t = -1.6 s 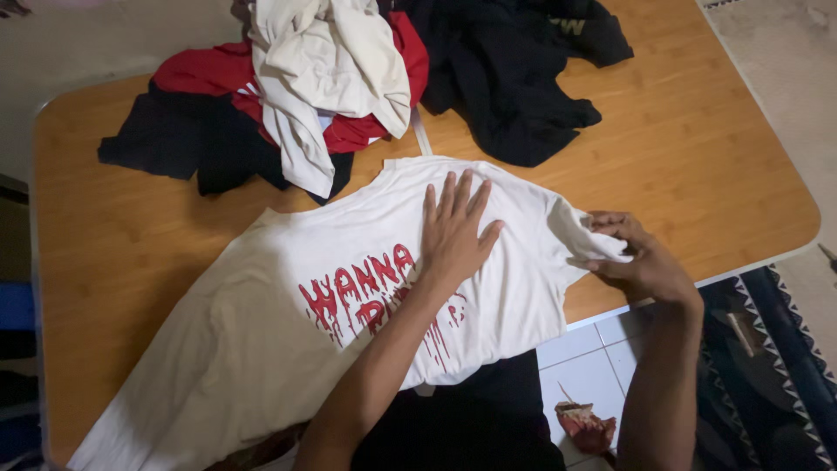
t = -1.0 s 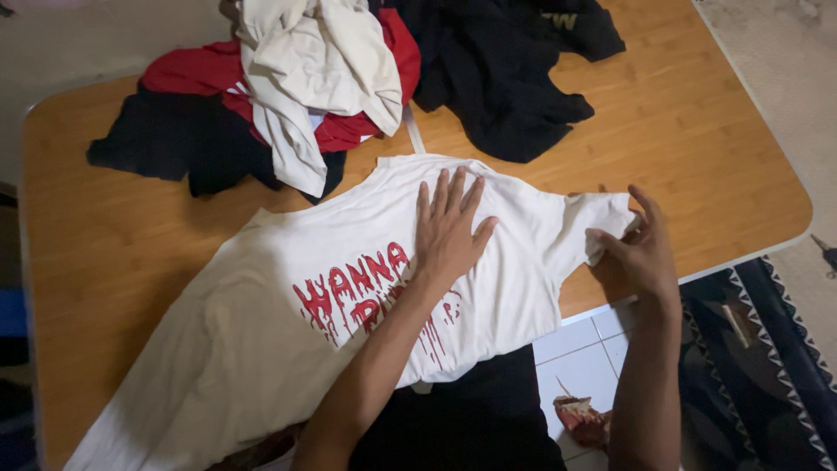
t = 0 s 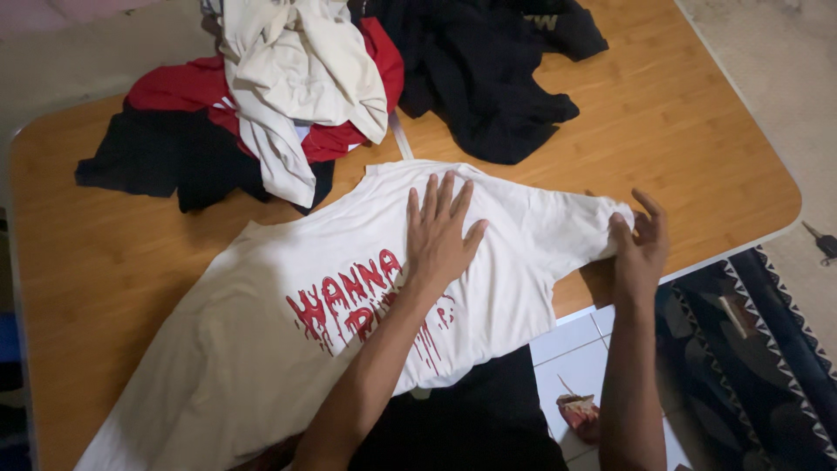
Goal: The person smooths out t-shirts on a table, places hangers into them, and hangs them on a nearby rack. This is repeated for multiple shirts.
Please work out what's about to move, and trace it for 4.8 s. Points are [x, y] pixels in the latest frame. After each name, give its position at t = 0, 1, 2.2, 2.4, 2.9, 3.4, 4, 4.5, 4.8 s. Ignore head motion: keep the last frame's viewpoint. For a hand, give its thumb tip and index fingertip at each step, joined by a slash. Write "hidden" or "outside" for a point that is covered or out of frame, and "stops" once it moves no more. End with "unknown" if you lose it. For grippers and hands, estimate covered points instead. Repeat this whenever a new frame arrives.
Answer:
white printed t-shirt: [351, 304] [356, 294] [364, 299] [366, 299] [344, 322] [345, 361] [342, 370] [333, 349] [324, 344]
left hand: [485, 222]/[466, 180] [484, 221]/[468, 179] [412, 237]/[399, 199] [352, 282]/[309, 248] [289, 317]/[241, 290] [172, 457]/outside [185, 466]/[74, 449] [170, 454]/[77, 454] [131, 446]/[66, 443]
right hand: [613, 217]/[635, 192] [627, 217]/[658, 193] [487, 246]/[497, 205] [484, 247]/[494, 207] [435, 269]/[436, 213] [252, 361]/[213, 335] [245, 368]/[211, 340] [197, 385]/[163, 362] [179, 416]/[130, 401]

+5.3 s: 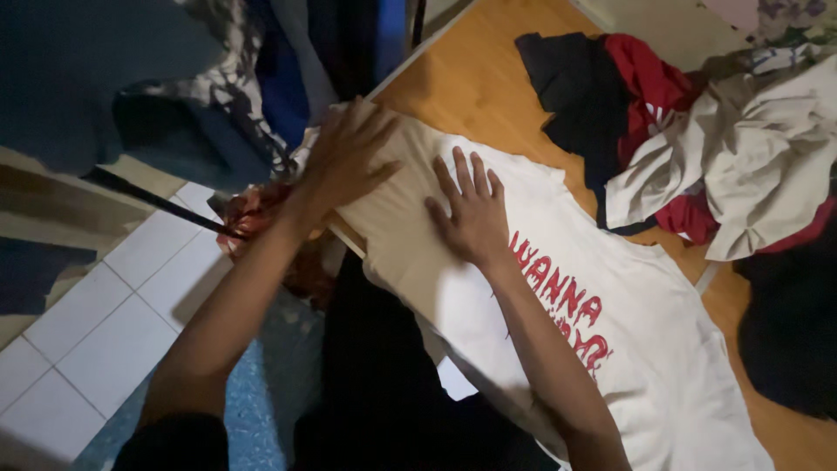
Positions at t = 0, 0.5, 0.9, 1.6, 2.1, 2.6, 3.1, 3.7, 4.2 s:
white printed t-shirt: [543, 294] [544, 296] [555, 305] [546, 301] [535, 314] [565, 357] [650, 431] outside [633, 351]
left hand: [399, 167]/[394, 116] [402, 161]/[393, 109] [424, 157]/[411, 101] [535, 214]/[532, 161] [512, 231]/[507, 180] [540, 318]/[532, 295] [604, 369]/[616, 365] [581, 384]/[567, 386] [642, 214]/[647, 167]
right hand: [430, 203]/[439, 160] [494, 245]/[508, 198] [643, 310]/[672, 280] [640, 303]/[670, 274] [622, 340]/[655, 308] [635, 351]/[637, 339] [627, 436]/[610, 429] outside outside

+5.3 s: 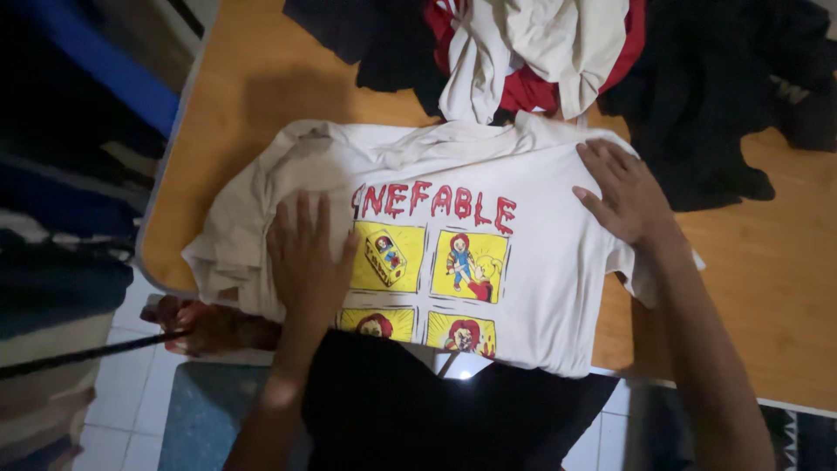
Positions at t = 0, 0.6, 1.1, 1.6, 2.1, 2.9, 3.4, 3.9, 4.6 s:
white printed t-shirt: [432, 242] [446, 229] [448, 230] [450, 232] [441, 244] [431, 233] [430, 230] [426, 235] [417, 237]
left hand: [355, 234]/[322, 195] [536, 245]/[535, 206] [571, 237]/[577, 190] [524, 185]/[514, 144] [374, 179]/[354, 145] [354, 123]/[322, 90] [347, 131]/[321, 95] [284, 208]/[256, 188] [311, 161]/[285, 138]
right hand: [580, 194]/[584, 150] [594, 269]/[626, 232] [650, 211]/[704, 188] [646, 195]/[705, 171] [631, 197]/[680, 170] [514, 208]/[531, 179] [384, 204]/[369, 165] stops

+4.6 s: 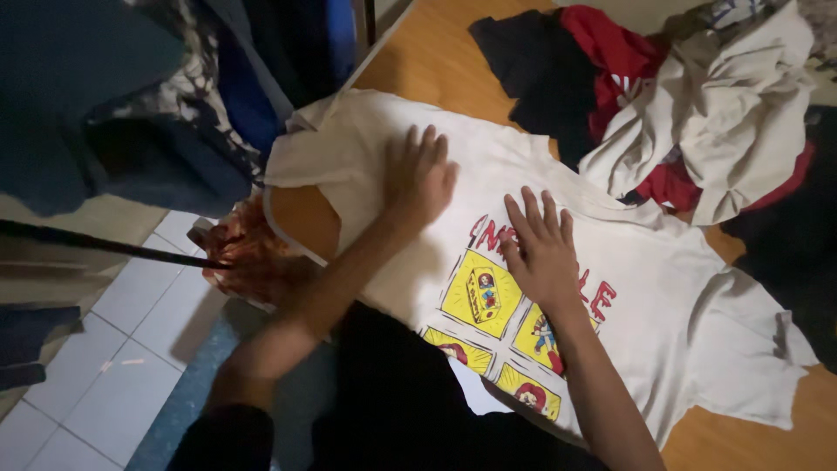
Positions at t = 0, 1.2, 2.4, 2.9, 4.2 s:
white printed t-shirt: [523, 281] [522, 277] [569, 279] [570, 258] [556, 278]
left hand: [455, 166]/[443, 136] [359, 105]/[333, 108] [674, 283]/[682, 240] [669, 283]/[680, 237] [618, 223]/[603, 166]
right hand: [505, 237]/[510, 198] [507, 243]/[516, 200] [804, 337]/[810, 324] [799, 364]/outside [713, 289]/[750, 267]

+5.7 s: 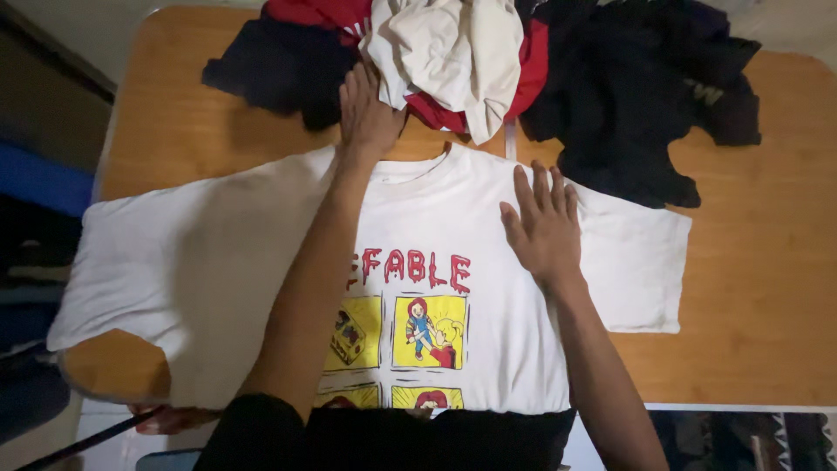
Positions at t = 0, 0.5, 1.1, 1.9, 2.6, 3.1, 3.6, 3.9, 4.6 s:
left hand: [405, 105]/[373, 63] [366, 198]/[327, 157] [361, 198]/[331, 157] [351, 189]/[320, 153] [352, 189]/[322, 152] [350, 188]/[319, 152] stops
right hand: [504, 206]/[522, 169] [506, 206]/[521, 170] [461, 204]/[477, 157] [505, 227]/[519, 188] [617, 255]/[647, 221] [563, 247]/[583, 214] [600, 232]/[636, 201] [423, 248]/[430, 203] [459, 202]/[472, 164]

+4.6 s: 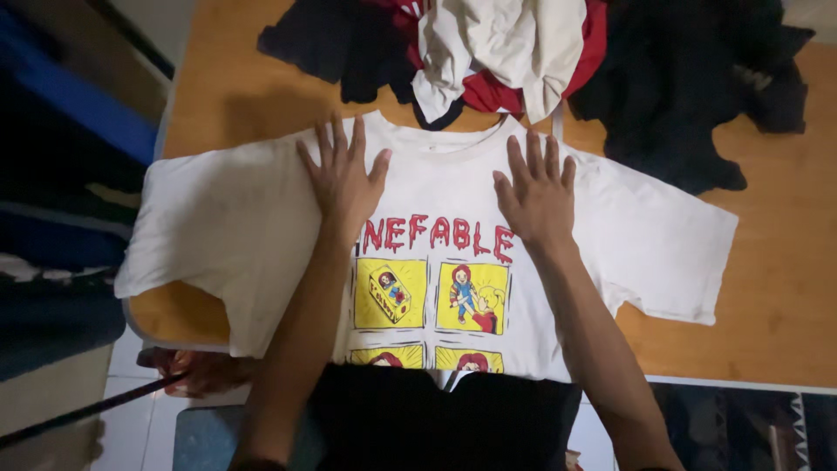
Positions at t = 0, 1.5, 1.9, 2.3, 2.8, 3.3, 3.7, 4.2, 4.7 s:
left hand: [389, 152]/[358, 114] [461, 257]/[438, 214] [350, 257]/[320, 218] [369, 271]/[337, 234] [353, 302]/[323, 257] [502, 297]/[481, 247] [360, 294]/[326, 254] [406, 274]/[385, 233] [407, 270]/[386, 227]
right hand: [499, 177]/[515, 139] [500, 179]/[514, 140] [502, 177]/[515, 141] [502, 176]/[515, 140] [501, 177]/[515, 141] [506, 177]/[520, 141] [505, 178]/[519, 143] [507, 179]/[521, 142] [518, 242]/[532, 185]

